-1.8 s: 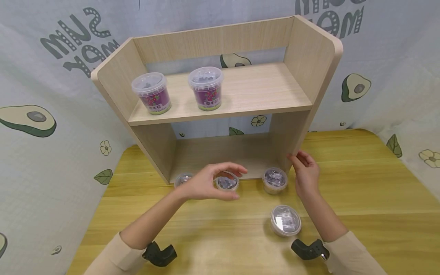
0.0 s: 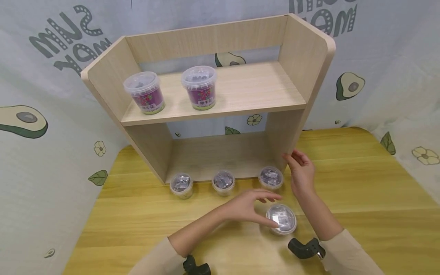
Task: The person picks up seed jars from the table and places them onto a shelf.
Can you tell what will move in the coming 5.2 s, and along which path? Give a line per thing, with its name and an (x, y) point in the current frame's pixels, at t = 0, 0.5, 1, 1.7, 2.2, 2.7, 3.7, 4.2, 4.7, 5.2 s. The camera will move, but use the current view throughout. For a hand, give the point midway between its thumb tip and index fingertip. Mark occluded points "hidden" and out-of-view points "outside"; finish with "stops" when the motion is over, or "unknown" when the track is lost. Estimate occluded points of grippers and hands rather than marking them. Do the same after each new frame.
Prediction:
large seed jar with purple label: (280, 219) (281, 220) (283, 221) (282, 220) (282, 220) (277, 215) (270, 187) (267, 170) (266, 154) (269, 143)
left hand: (288, 213) (298, 221) (300, 225) (300, 225) (300, 225) (295, 218) (288, 190) (284, 171) (284, 155) (288, 143)

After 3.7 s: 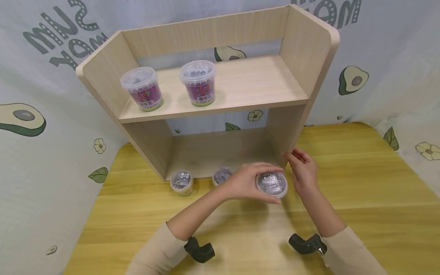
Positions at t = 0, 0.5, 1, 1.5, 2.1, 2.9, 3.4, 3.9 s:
large seed jar with purple label: (271, 185) (267, 168) (267, 151) (269, 140) (273, 123) (270, 83) (272, 77) (271, 75)
left hand: (289, 188) (285, 168) (286, 152) (290, 140) (295, 119) (290, 71) (293, 65) (292, 62)

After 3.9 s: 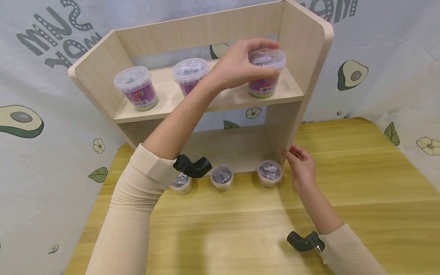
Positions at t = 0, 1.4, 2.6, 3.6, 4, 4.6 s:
left hand: (287, 58) (284, 26) (265, 103) (277, 150) (279, 155) (282, 158)

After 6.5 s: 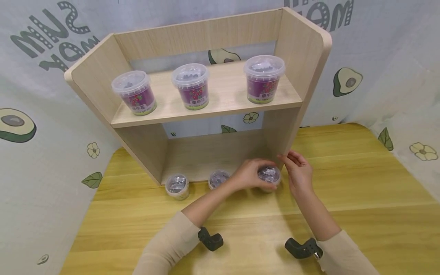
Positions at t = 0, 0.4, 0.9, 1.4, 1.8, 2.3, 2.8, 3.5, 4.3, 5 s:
small seed jar with yellow label: (269, 177) (267, 168) (263, 162) (260, 157) stops
left hand: (285, 177) (284, 168) (280, 162) (277, 156) (275, 157) (275, 156) (267, 142) (259, 145) (247, 168) (237, 179)

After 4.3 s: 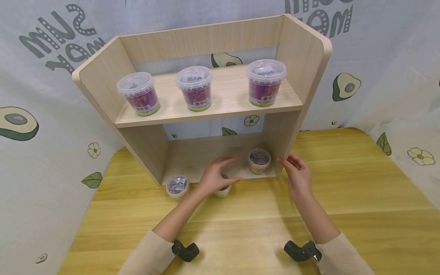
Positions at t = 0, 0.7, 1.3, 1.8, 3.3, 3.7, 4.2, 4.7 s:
small seed jar with yellow label: (221, 186) (220, 184) (220, 184) (221, 184) (212, 163) stops
left hand: (248, 170) (238, 181) (235, 182) (236, 180) (228, 160) stops

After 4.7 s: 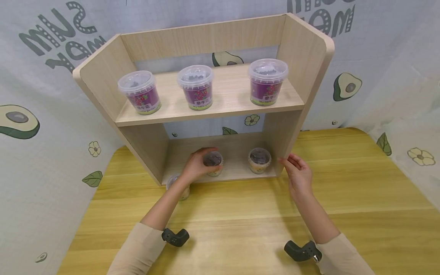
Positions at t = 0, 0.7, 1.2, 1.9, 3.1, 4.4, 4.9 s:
left hand: (228, 158) (221, 153) (219, 150) (214, 158) (201, 178) (193, 185) (193, 184)

